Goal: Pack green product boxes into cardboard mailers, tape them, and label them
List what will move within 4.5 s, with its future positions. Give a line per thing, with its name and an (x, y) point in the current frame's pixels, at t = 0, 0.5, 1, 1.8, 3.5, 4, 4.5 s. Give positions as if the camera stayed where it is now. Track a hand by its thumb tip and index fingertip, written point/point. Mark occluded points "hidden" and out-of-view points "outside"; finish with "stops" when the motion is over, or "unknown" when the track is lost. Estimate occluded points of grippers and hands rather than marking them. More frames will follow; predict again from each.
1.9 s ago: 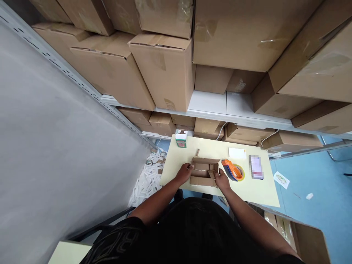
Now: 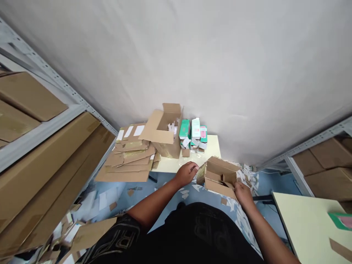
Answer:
small brown cardboard mailer: (220, 178) (193, 171) (198, 171) (194, 168) (329, 233) stops
green and white product box: (342, 221) (342, 221) (342, 221) (342, 221) (342, 221) outside (304, 225)
left hand: (198, 167)/(199, 168) (173, 128)/(171, 125) (175, 134)/(176, 131) (179, 146)/(186, 146) outside outside (341, 211)/(339, 204)
right hand: (235, 182)/(233, 188) (207, 173)/(205, 179) (211, 176)/(209, 183) (208, 170)/(206, 176) unknown

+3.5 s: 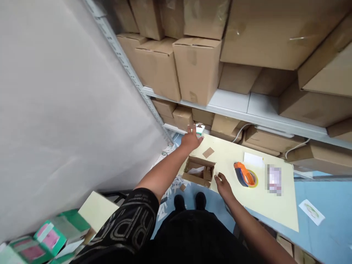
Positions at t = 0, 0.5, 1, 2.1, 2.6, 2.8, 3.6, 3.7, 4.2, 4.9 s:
green and white product box: (199, 131) (198, 130) (197, 172) (204, 172) (206, 171) stops
left hand: (202, 138)/(194, 127) (199, 127)/(196, 121) (183, 163)/(182, 156) (190, 164)/(191, 159) (192, 164)/(191, 159) (193, 165)/(192, 157) (186, 168)/(192, 160) (187, 166)/(193, 159) (189, 164)/(193, 160) (194, 160)/(195, 156)

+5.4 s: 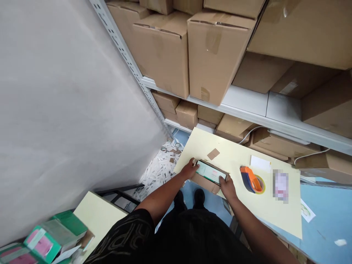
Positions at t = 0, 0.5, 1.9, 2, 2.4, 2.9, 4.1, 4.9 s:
small brown cardboard mailer: (209, 177) (193, 190) outside outside outside hidden (206, 176) (205, 170)
green and white product box: (211, 173) (191, 183) outside outside outside hidden hidden hidden
crumpled white paper filler: hidden hidden hidden hidden outside outside (208, 175) (206, 166)
left hand: (198, 166)/(195, 159) (176, 191)/(174, 186) outside outside outside outside (199, 182)/(204, 171) (202, 171)/(206, 166)

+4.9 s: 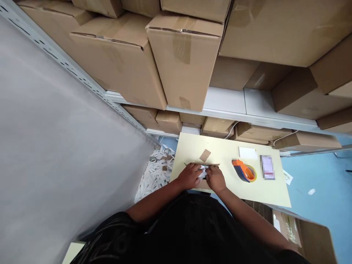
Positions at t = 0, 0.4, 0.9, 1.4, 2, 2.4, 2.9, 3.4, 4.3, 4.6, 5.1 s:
orange and blue tape dispenser: (244, 171) (244, 171) (244, 171) (244, 171) (244, 171) (243, 169) (243, 166) (205, 171) stops
left hand: (200, 178)/(203, 173) (199, 189)/(203, 179) (201, 173)/(199, 172) (200, 171)/(201, 167) (199, 174)/(201, 170) (200, 179)/(202, 171) (199, 177)/(200, 171) (197, 177)/(193, 167) (189, 170)/(191, 173) (182, 170)/(185, 172) (193, 178)/(194, 161)
right hand: (207, 174)/(206, 172) (209, 176)/(205, 171) (212, 173)/(211, 169) (213, 172)/(210, 168) (213, 176)/(209, 170) (241, 176)/(243, 170) (244, 171)/(248, 166) (208, 172)/(206, 169) (204, 172)/(204, 169) stops

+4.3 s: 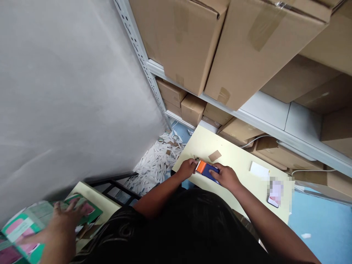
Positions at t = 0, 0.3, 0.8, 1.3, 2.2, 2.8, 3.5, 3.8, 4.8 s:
small brown cardboard mailer: (205, 169) (203, 169) (206, 169) (209, 169) (214, 170) (215, 170) (211, 171) (215, 164) (212, 158)
orange and blue tape dispenser: (207, 169) (207, 170) (209, 169) (220, 173) (241, 183) (241, 181) (243, 185) (245, 183) (242, 194)
left hand: (196, 162)/(196, 167) (189, 160)/(190, 163) (197, 172)/(204, 156) (202, 173)/(207, 160) (202, 174)/(207, 160) (202, 168)/(202, 152) (203, 161)/(200, 161) (204, 155)/(200, 159) (239, 169)/(235, 171)
right hand: (211, 171)/(212, 168) (212, 170)/(213, 168) (212, 169)/(214, 167) (218, 172)/(220, 169) (243, 182)/(243, 183) (241, 184)/(243, 181) (224, 174)/(224, 178) (232, 176)/(234, 176) (244, 192)/(239, 195)

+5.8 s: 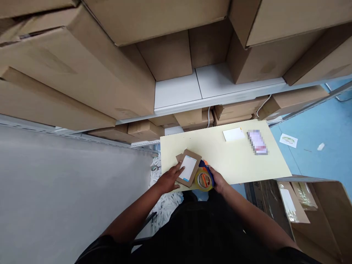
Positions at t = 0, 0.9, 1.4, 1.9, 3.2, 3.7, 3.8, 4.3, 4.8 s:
small brown cardboard mailer: (188, 168) (195, 157) stops
orange and blue tape dispenser: (205, 177) (214, 174) (216, 159) (211, 162) (211, 187) (234, 174) (235, 169) (215, 102) (184, 88)
left hand: (179, 188)/(184, 168) (206, 176)/(195, 158) (198, 164)/(198, 148) (203, 173)/(196, 153) (197, 163)/(195, 151) (197, 163)/(195, 152) (197, 163)/(195, 152) (198, 164)/(196, 152) (195, 163)/(195, 154)
right hand: (208, 166)/(203, 170) (219, 165)/(212, 169) (215, 150)/(214, 156) (213, 153)/(208, 157) (205, 178)/(210, 183) (234, 162)/(235, 169) (236, 157)/(237, 164) (215, 99)/(223, 96) (191, 97)/(194, 82)

